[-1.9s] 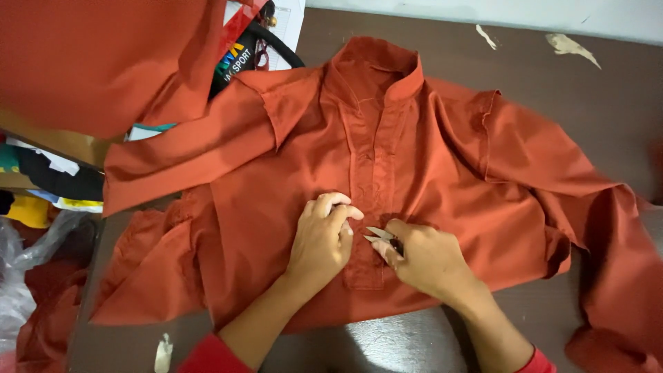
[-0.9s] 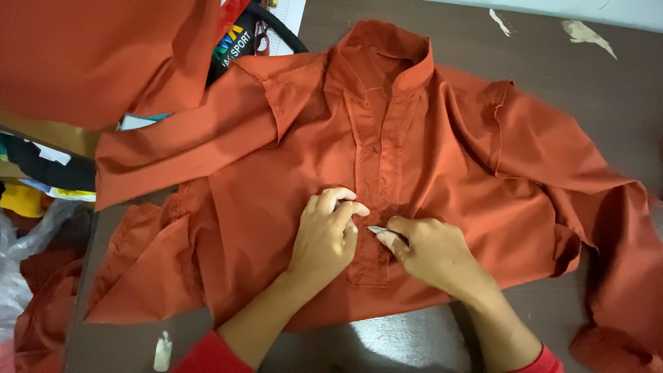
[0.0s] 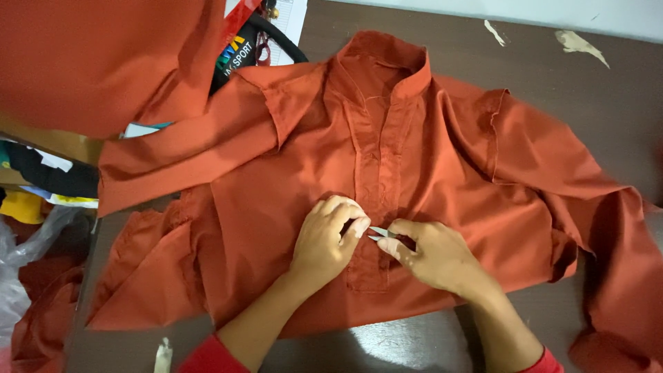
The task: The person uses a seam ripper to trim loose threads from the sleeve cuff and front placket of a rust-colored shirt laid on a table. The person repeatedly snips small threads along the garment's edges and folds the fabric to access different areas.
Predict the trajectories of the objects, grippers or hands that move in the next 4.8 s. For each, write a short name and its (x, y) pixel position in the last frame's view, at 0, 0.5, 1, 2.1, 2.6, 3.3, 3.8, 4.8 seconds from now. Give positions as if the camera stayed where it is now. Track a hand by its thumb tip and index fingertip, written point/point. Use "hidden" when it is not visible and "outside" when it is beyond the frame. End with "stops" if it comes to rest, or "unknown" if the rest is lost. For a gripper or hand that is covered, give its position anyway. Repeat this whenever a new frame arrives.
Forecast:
rust-colored collared shirt: (375, 192) (378, 190) (390, 243) (394, 232) (392, 231) (396, 234) (396, 232) (413, 240)
small black-handled thread snips: (394, 237) (398, 238) (417, 285) (408, 257) (407, 249) (407, 247) (402, 244) (423, 207)
left hand: (366, 220)/(361, 223) (364, 216)/(361, 218) (349, 240)/(351, 247) (368, 236)/(366, 243) (369, 234)/(373, 232) (369, 225)/(371, 230) (364, 228)/(371, 231) (395, 211)/(394, 201)
right hand: (392, 247)/(384, 241) (393, 244)/(384, 241) (409, 289)/(426, 305) (396, 262)/(403, 250) (400, 253)/(403, 245) (395, 250)/(406, 252) (394, 245)/(402, 250) (415, 209)/(424, 227)

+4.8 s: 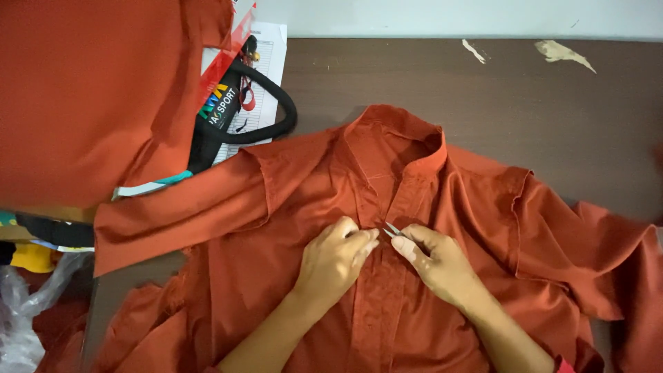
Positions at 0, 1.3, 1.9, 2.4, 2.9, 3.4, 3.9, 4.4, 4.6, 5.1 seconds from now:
rust-colored collared shirt: (379, 285) (378, 294) (378, 295) (383, 294) (383, 294) (383, 294) (379, 329) (357, 339) (356, 332) (345, 339)
small black-handled thread snips: (402, 237) (390, 237) (388, 238) (404, 215) (415, 232) (422, 220) (383, 199) (391, 256) (388, 258) (382, 268)
left hand: (374, 244)/(373, 233) (363, 224)/(358, 223) (362, 224)/(359, 227) (328, 243)/(339, 249) outside (384, 272)/(373, 267) (344, 223)/(345, 223) (371, 248)/(345, 230) (347, 235)/(345, 237) (336, 232)/(340, 232)
right hand: (394, 241)/(405, 258) (391, 250)/(384, 235) (389, 250)/(380, 239) (399, 216)/(394, 225) (412, 237)/(410, 251) (400, 225)/(397, 216) (377, 211)/(367, 198) (368, 260)/(363, 253) (366, 258)/(365, 267) (367, 275)/(370, 261)

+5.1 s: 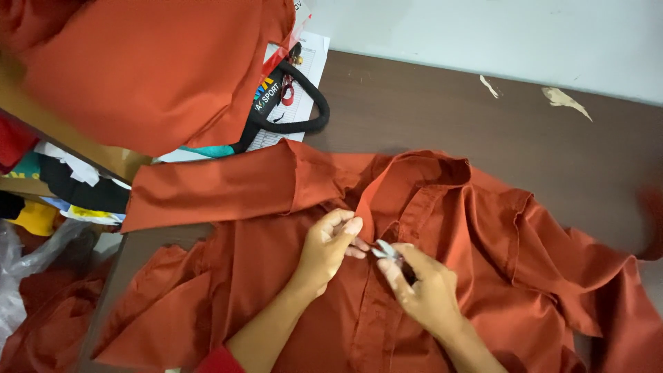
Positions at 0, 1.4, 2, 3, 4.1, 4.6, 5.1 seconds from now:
small black-handled thread snips: (397, 260) (392, 260) (391, 321) (425, 264) (414, 270) stops
left hand: (359, 222)/(361, 223) (371, 232)/(375, 239) (368, 231)/(372, 236) (368, 239)/(366, 250) (375, 247)/(376, 256) (371, 250)/(373, 261) (370, 248)/(372, 260)
right hand: (383, 264)/(385, 254) (387, 263)/(394, 261) (368, 314)/(394, 314) (406, 264)/(394, 263) (395, 275)/(413, 282) (394, 271)/(402, 269) (398, 270)/(404, 271)

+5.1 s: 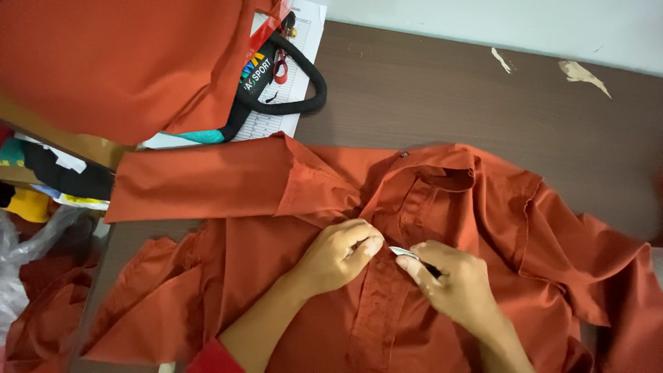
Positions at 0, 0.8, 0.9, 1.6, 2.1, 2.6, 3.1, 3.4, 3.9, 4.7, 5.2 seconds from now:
rust-colored collared shirt: (382, 290) (383, 283) (382, 283) (390, 272) (392, 267) (390, 255) (390, 251) (390, 250) (389, 253) (391, 248) (412, 267)
small black-handled thread snips: (416, 261) (439, 244) (448, 248) (440, 238) (426, 275) (421, 268) (444, 369) (403, 343) (411, 342) (468, 283) (486, 177)
left hand: (372, 240)/(375, 252) (375, 237)/(377, 223) (376, 241)/(383, 236) (380, 234)/(382, 190) (387, 264)/(388, 201) (382, 237)/(387, 197) (383, 234)/(385, 196) (383, 233)/(384, 194) (382, 233)/(383, 195) (382, 226)/(384, 196) (388, 223)/(388, 204)
right hand: (402, 262)/(409, 262) (419, 236)/(420, 212) (420, 235)/(412, 246) (415, 230)/(410, 218) (400, 289)/(414, 297) (398, 274)/(420, 282) (415, 366)/(428, 372) (384, 337)/(375, 324) (379, 348)/(390, 347) (432, 280)/(437, 302) (465, 175)/(454, 172)

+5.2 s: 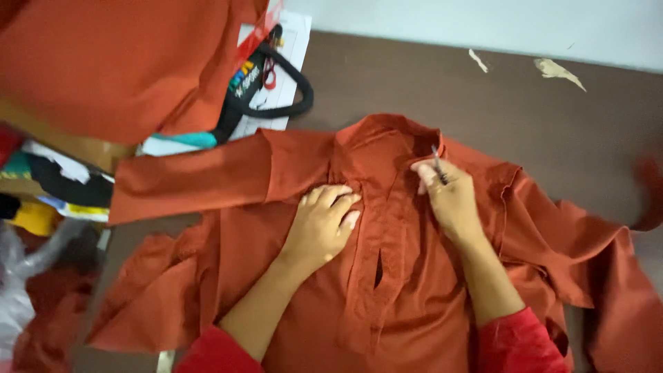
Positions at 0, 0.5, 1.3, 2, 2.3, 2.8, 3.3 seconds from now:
rust-colored collared shirt: (378, 254) (391, 257) (398, 270) (371, 277) (367, 280) stops
small black-handled thread snips: (439, 169) (431, 188) (476, 184) (395, 233) (400, 247) (401, 234) (388, 242)
left hand: (355, 215)/(356, 198) (346, 149)/(326, 160) (389, 180)/(393, 182) (364, 190)/(339, 212) (364, 193)/(338, 217) stops
right hand: (421, 168)/(412, 166) (416, 187)/(407, 187) (459, 177)/(453, 159) (377, 238)/(382, 240) (376, 258)/(381, 267) (385, 241)/(391, 223) (374, 247)/(380, 231)

